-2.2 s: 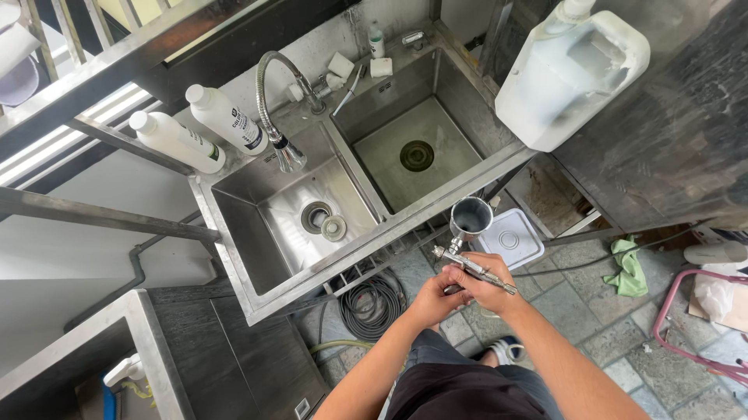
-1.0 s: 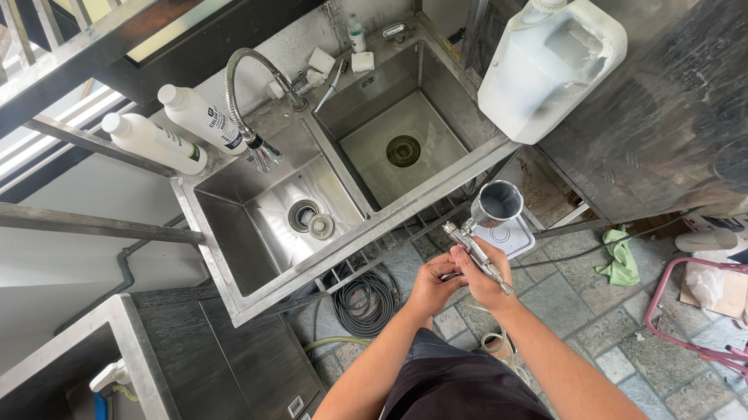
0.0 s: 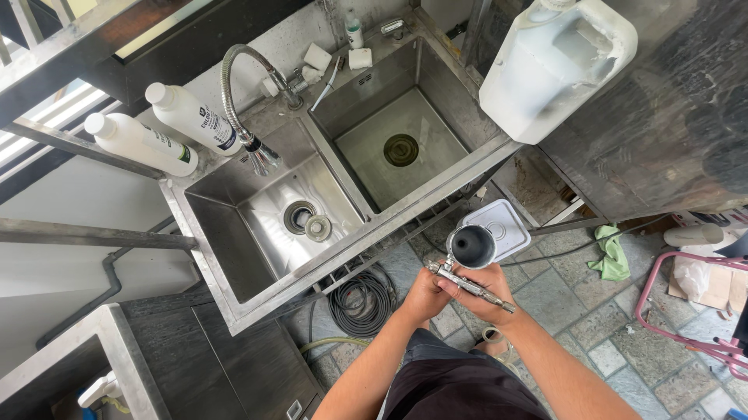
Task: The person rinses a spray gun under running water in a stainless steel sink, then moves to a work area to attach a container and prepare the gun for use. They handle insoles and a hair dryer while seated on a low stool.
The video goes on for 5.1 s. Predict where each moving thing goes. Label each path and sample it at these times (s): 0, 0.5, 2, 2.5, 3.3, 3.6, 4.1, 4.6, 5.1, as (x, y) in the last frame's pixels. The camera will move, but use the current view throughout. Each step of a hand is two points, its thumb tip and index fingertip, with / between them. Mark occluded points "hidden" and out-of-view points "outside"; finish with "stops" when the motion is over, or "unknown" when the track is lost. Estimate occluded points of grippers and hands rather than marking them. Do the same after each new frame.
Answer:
metal spray gun with cup: (467, 278) (478, 261) (482, 275) (491, 263) (492, 264) (494, 265) (504, 270) (647, 334) outside
round metal cup lid: hidden hidden hidden hidden hidden hidden hidden (528, 301) (689, 286)
left hand: (459, 286)/(457, 285) (466, 283)/(467, 274) (478, 298)/(480, 290) (477, 289)/(481, 282) (478, 282)/(482, 277) (477, 283)/(481, 277) (489, 291)/(493, 284) (521, 307)/(533, 293) (685, 290)/(671, 276)
right hand: (441, 285)/(443, 277) (453, 264)/(457, 266) (460, 281)/(463, 277) (468, 268)/(470, 275) (466, 264)/(472, 271) (469, 264)/(472, 269) (481, 269)/(484, 274) (621, 320)/(627, 322) outside

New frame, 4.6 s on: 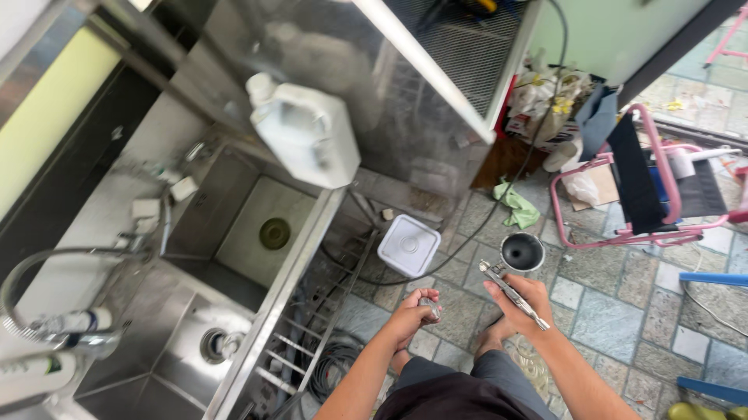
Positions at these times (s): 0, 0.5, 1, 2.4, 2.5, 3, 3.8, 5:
metal spray gun with cup: (511, 287) (622, 240) (632, 162) (626, 120) (630, 118) (649, 89) (596, 139) (587, 146)
round metal cup lid: (429, 307) (525, 225) (486, 106) hidden hidden (476, 91) stops
small clear plastic bottle: hidden hidden outside outside outside (625, 50) (595, 104) (586, 106)
left hand: (433, 313)/(438, 293) (530, 227)/(521, 219) (493, 105)/(472, 103) outside outside (589, 113)/(582, 65) (578, 140)/(568, 120) (571, 134)/(546, 146)
right hand: (487, 287)/(494, 285) (597, 240)/(599, 239) (605, 162)/(611, 164) (603, 121)/(623, 125) (605, 119)/(617, 123) (621, 107)/(624, 94) (565, 168)/(570, 143) (555, 170)/(552, 139)

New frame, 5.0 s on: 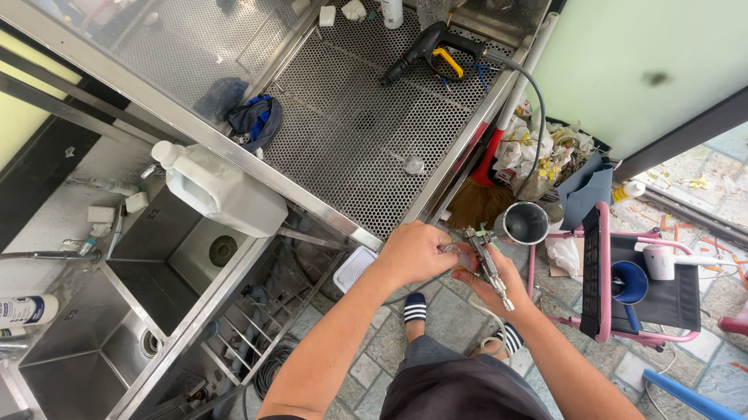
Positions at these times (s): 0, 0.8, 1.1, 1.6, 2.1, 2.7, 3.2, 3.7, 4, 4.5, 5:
metal spray gun with cup: (491, 261) (501, 266) (487, 272) (479, 279) (480, 284) (483, 292) stops
small clear plastic bottle: (450, 249) (451, 242) (434, 234) (457, 237) (465, 239) (466, 247) (469, 246) (473, 242) (474, 240) (472, 242) (480, 244)
left hand: (457, 256)/(436, 259) (465, 255)/(453, 233) (441, 250)/(439, 216) (454, 251)/(451, 221) (465, 256)/(455, 221) (471, 269)/(461, 231) (475, 269)/(464, 232) (476, 264)/(467, 226) stops
right hand: (453, 278)/(459, 244) (465, 278)/(473, 251) (461, 280)/(475, 278) (456, 288)/(477, 287) (457, 292)/(476, 292) stops

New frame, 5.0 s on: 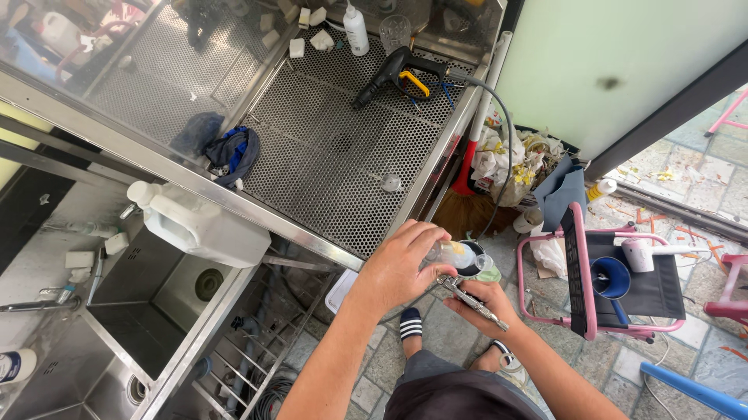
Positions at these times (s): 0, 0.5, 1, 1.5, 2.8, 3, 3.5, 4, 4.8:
metal spray gun with cup: (471, 300) (482, 301) (511, 295) (524, 291) (513, 255) (514, 266) (501, 248) (504, 218) (491, 218)
round metal cup lid: (392, 183) (392, 183) (392, 183) (392, 183) (443, 161) (517, 186) (511, 181) (520, 162) (509, 164)
small clear plastic bottle: (452, 254) (466, 254) (464, 241) (374, 219) (371, 207) stops
left hand: (455, 273)/(446, 237) (459, 275)/(445, 244) (469, 261)/(452, 233) (384, 210)/(362, 206) (453, 170)/(440, 146) (518, 212)/(524, 168) (510, 203)/(516, 155) (486, 254)/(489, 246) (477, 254)/(486, 248)
right hand: (447, 305)/(461, 304) (453, 303)/(469, 303) (485, 303)/(497, 300) (498, 295)/(505, 294) (489, 255)/(497, 254) (484, 260)/(487, 254) (473, 246)/(477, 250) (484, 218)/(478, 225) (469, 220)/(469, 226)

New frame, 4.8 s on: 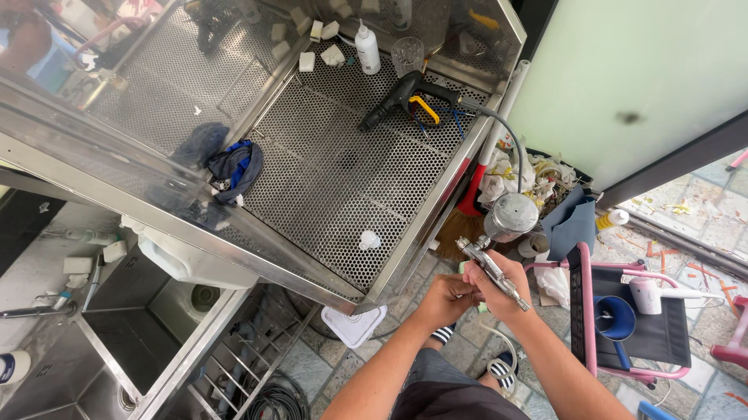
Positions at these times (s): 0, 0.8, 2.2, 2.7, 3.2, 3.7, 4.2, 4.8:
metal spray gun with cup: (493, 266) (486, 272) outside outside outside outside outside outside
round metal cup lid: (515, 212) (505, 221) (667, 418) outside outside outside outside outside
left hand: (477, 295)/(487, 292) (479, 301)/(483, 293) (443, 370)/(415, 376) outside/(487, 399) outside/(594, 407) outside/(709, 406) outside outside
right hand: (470, 266)/(469, 271) (462, 270)/(466, 279) (580, 409)/(589, 406) outside outside outside outside outside

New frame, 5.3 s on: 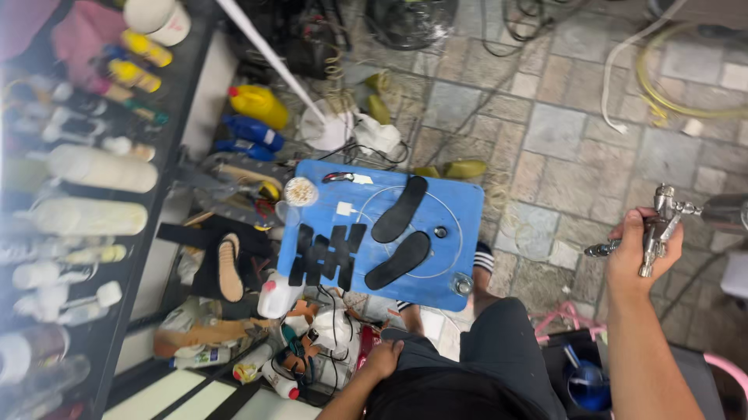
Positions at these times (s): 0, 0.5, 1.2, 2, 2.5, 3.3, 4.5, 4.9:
metal spray gun with cup: (663, 228) (651, 369) outside outside outside outside outside outside
round metal cup lid: (660, 214) outside outside outside outside outside outside outside
left hand: (407, 335)/(399, 339) (407, 350)/(395, 353) (420, 384)/(418, 382) (586, 374)/(594, 380) outside/(523, 403) outside outside outside
right hand: (633, 212)/(642, 215) (630, 343)/(640, 347) outside outside outside outside outside outside

